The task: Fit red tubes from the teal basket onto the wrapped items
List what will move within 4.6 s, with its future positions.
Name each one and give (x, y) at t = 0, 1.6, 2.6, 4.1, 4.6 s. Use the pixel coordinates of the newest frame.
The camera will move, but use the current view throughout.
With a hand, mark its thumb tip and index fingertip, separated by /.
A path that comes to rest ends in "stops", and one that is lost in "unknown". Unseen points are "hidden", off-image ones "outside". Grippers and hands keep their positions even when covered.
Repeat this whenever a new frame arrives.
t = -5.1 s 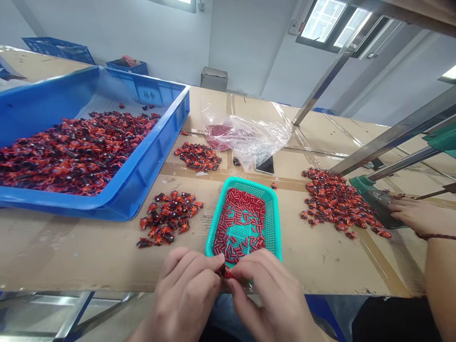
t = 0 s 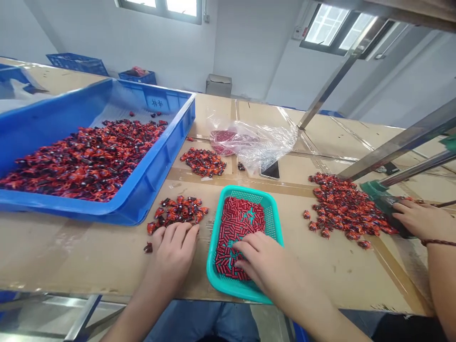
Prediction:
red and black plastic piece: hidden (226, 323) (222, 297) (222, 308) (212, 249)
left hand: (193, 233)/(198, 228) (208, 318)/(223, 317) (205, 297)/outside (202, 306)/outside (208, 251)/(199, 270)
right hand: (239, 254)/(237, 254) outside/(211, 338) (232, 300)/(225, 304) (267, 261)/(262, 260) (262, 260)/(258, 258)

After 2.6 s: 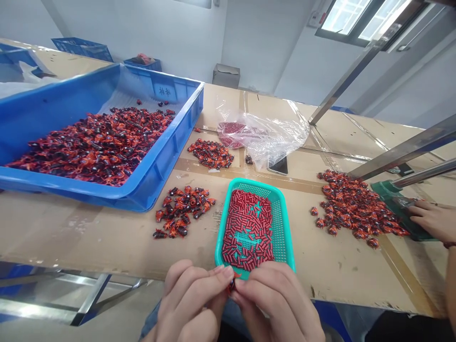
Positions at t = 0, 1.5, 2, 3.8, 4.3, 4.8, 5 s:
red and black plastic piece: (232, 283) (233, 292) (222, 238) (237, 284) (244, 295) (252, 306) (306, 240)
small red tube: hidden (271, 249) (264, 248) (249, 297) hidden hidden hidden
left hand: (214, 282)/(211, 333) (213, 290)/outside (217, 239)/(210, 256) (222, 276)/(218, 304) unknown
right hand: (244, 286)/(237, 289) (276, 252)/(271, 250) (270, 251)/(265, 249) (243, 314)/(248, 294) (239, 325)/(226, 314) (257, 309)/(235, 291) (308, 241)/(295, 236)

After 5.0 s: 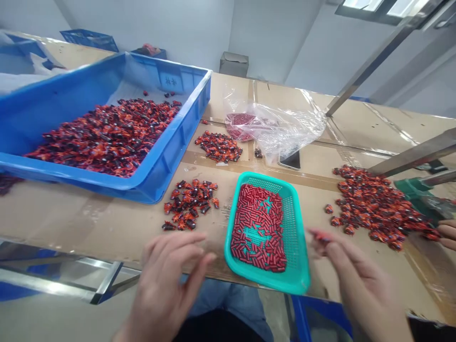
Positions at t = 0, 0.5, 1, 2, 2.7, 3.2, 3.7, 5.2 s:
red and black plastic piece: hidden hidden (208, 244) (243, 289) (257, 307) (264, 317) (326, 210) hidden
red and black plastic piece: hidden hidden hidden (186, 226) (186, 226) (186, 226) (180, 227) (245, 283)
left hand: (203, 253)/(204, 258) (187, 227)/(201, 219) (207, 245)/(210, 239) (222, 288)/(224, 330) (236, 307)/(248, 340) (245, 306)/(253, 333) (177, 231)/(183, 226) (223, 280)/(238, 296)
right hand: (324, 240)/(309, 234) (292, 240)/(287, 229) (260, 242)/(259, 247) (252, 304)/(257, 306) (246, 324)/(256, 298) (268, 339)/(236, 297) (329, 212)/(330, 206) (244, 288)/(248, 292)

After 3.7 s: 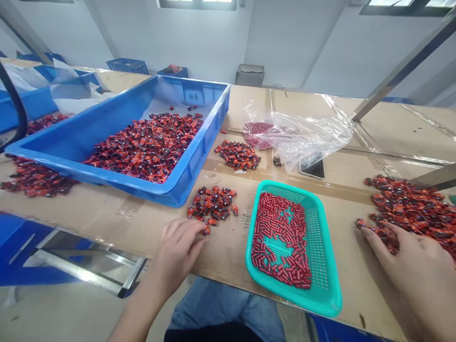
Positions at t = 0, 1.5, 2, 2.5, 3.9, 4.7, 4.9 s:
red and black plastic piece: (205, 230) (275, 290) (292, 312) hidden hidden hidden hidden
red and black plastic piece: (197, 228) (197, 228) (197, 228) (194, 232) (267, 288) (288, 306) (294, 312)
left hand: (201, 233)/(206, 229) (251, 285)/(265, 304) unknown
right hand: (365, 227)/(366, 221) (271, 296)/(276, 301) (290, 335)/(264, 320) unknown

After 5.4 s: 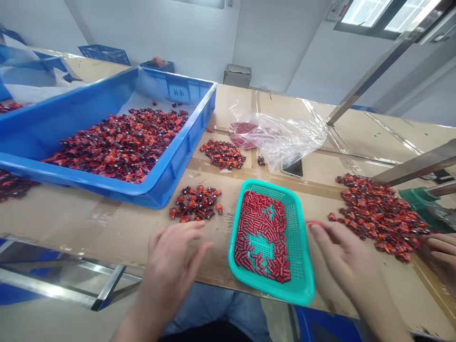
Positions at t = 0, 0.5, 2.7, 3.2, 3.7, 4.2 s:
red and black plastic piece: hidden (200, 219) (260, 315) (265, 296) (330, 217) (331, 215)
left hand: (205, 241)/(205, 239) (198, 221)/(204, 218) unknown
right hand: (312, 229)/(307, 230) (291, 238)/(284, 229) (251, 333)/(238, 314) (272, 295)/(251, 279) (327, 227)/(329, 221) (263, 259)/(262, 267)

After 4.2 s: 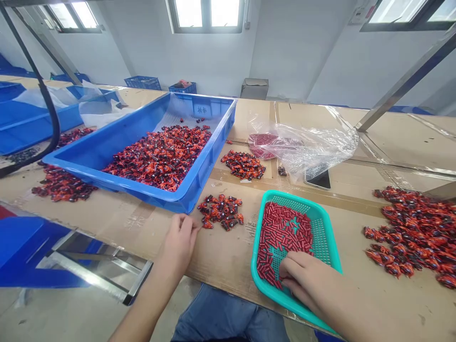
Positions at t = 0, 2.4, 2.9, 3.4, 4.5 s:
red and black plastic piece: hidden hidden (203, 222) (237, 267) (260, 296)
left hand: (195, 225)/(196, 230) (206, 223)/(206, 218) (205, 225)/(207, 219) (241, 267)/(236, 264) (255, 297)/(255, 298)

